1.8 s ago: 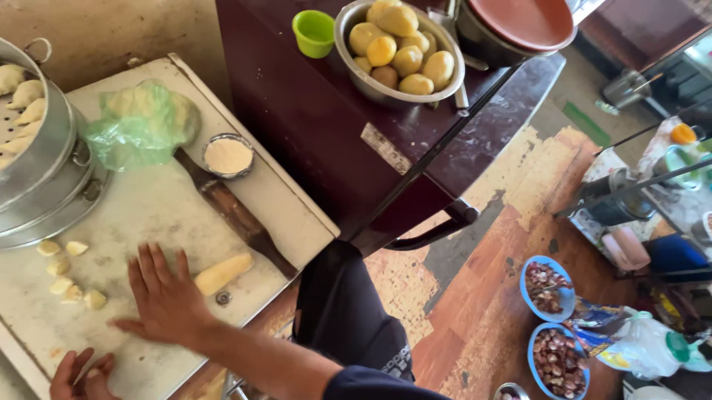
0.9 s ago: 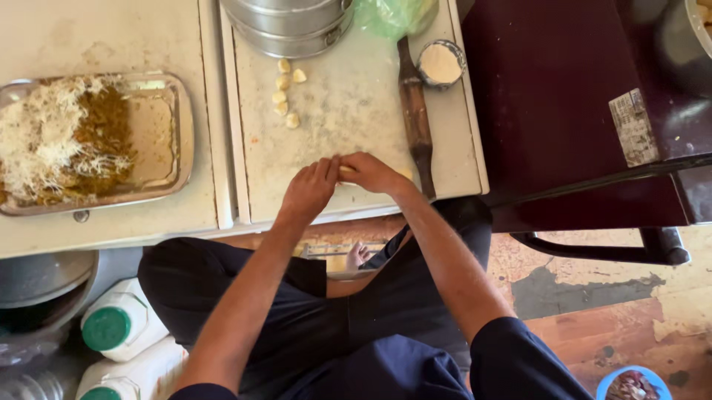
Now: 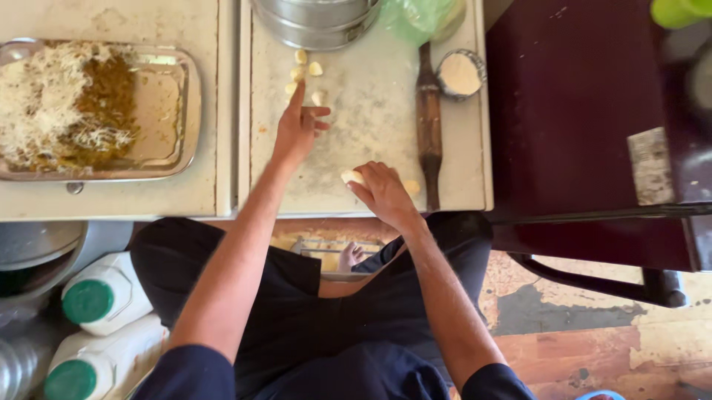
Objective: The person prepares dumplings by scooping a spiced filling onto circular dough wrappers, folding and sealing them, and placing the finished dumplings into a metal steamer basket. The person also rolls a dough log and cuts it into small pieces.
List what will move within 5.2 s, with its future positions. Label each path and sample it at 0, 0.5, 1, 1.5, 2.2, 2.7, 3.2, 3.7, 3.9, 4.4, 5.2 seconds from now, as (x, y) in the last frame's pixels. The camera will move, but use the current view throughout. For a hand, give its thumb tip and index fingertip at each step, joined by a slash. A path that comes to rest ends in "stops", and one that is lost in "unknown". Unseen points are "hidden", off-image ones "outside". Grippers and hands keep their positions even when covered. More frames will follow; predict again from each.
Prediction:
dough log: (379, 182) (373, 219) (380, 231) (378, 239) (365, 256) (380, 276) (407, 256) (398, 266) (396, 269) (387, 276) (382, 286)
small dough piece: (318, 98) (328, 124) stops
small dough piece: hidden hidden hidden (348, 87) (373, 121) stops
small dough piece: hidden hidden hidden hidden hidden hidden (333, 270) (334, 127) (335, 170) stops
small dough piece: hidden hidden hidden hidden hidden hidden hidden hidden hidden (339, 306) (333, 151)
left hand: (309, 119)/(306, 86) (350, 218)/(366, 200) (327, 200)/(336, 217) (344, 144)/(352, 137) (377, 223)/(363, 180) (358, 277)/(381, 251) (331, 227)/(335, 242) (335, 154)/(340, 136) (366, 258)/(395, 232) (352, 267)/(350, 272) (421, 277)/(405, 227)
right hand: (352, 185)/(356, 172) (356, 224)/(359, 221) (384, 220)/(377, 208) (394, 228)/(386, 208) (381, 248)/(369, 218) (365, 265)/(362, 273) (394, 250)/(388, 241) (410, 240)/(392, 230) (390, 246)/(377, 241) (375, 290)/(373, 277) (438, 248)/(409, 218)

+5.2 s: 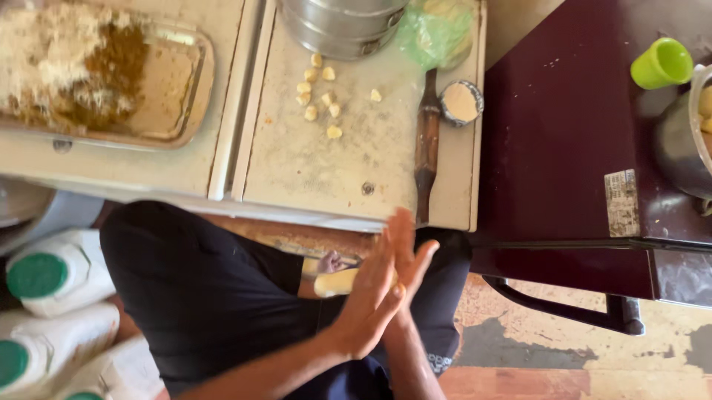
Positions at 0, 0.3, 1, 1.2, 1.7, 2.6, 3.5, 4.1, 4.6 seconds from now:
dough log: (350, 282) (347, 286) (359, 278) (352, 270) (380, 269) (336, 273) (385, 265) (379, 274) (336, 203)
small dough piece: (328, 99) (328, 99) (328, 99) (328, 99) (328, 99) (328, 99) (328, 99) (336, 95) (336, 61)
small dough piece: (334, 132) (334, 132) (334, 132) (334, 132) (334, 132) (334, 132) (334, 132) (345, 120) (341, 83)
small dough piece: (335, 110) (335, 110) (335, 110) (335, 110) (335, 110) (335, 110) (335, 110) (345, 106) (344, 71)
small dough piece: hidden hidden hidden hidden (323, 144) hidden (325, 175) (339, 49) (339, 49)
left hand: (390, 270)/(381, 223) (398, 243)/(377, 204) (341, 275)/(362, 248) (336, 275)/(331, 260) (330, 157)/(332, 149) (348, 219)/(364, 200) (331, 187)/(332, 199) (346, 135)/(332, 104) (262, 112)/(261, 95)
right hand: (409, 246)/(385, 216) (410, 250)/(374, 216) (345, 265)/(346, 277) (338, 276)/(342, 281) (389, 244)/(381, 232) (341, 256)/(329, 255) (389, 248)/(388, 232) (381, 259)/(381, 245) (334, 206)/(328, 176)

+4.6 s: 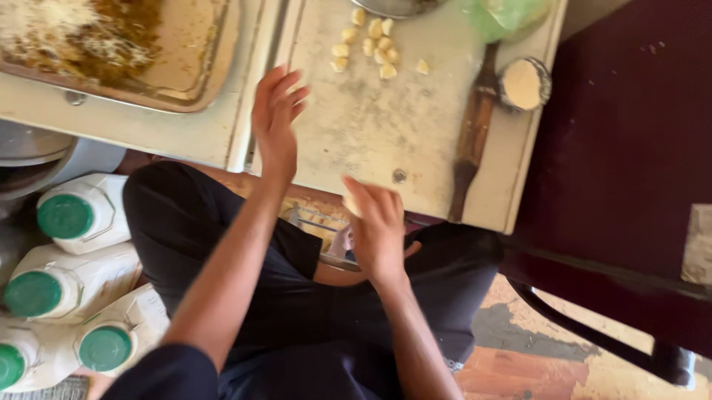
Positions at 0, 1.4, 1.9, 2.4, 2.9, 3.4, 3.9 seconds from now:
dough log: (358, 211) (372, 141) (360, 165) (353, 170) (360, 176) (364, 167) (365, 168)
small dough piece: hidden hidden hidden hidden hidden (321, 100) (345, 53)
left hand: (289, 96)/(291, 75) (364, 95)/(331, 62) (335, 182)/(320, 142) (279, 166)/(278, 132) (315, 177)/(310, 172) (323, 112)/(326, 101) (313, 162)/(350, 146)
right hand: (356, 212)/(354, 182) (361, 98)/(393, 72) (345, 194)/(358, 156) (313, 175)/(318, 159) (320, 186)/(325, 178) (329, 172)/(333, 148) (338, 165)/(331, 164)

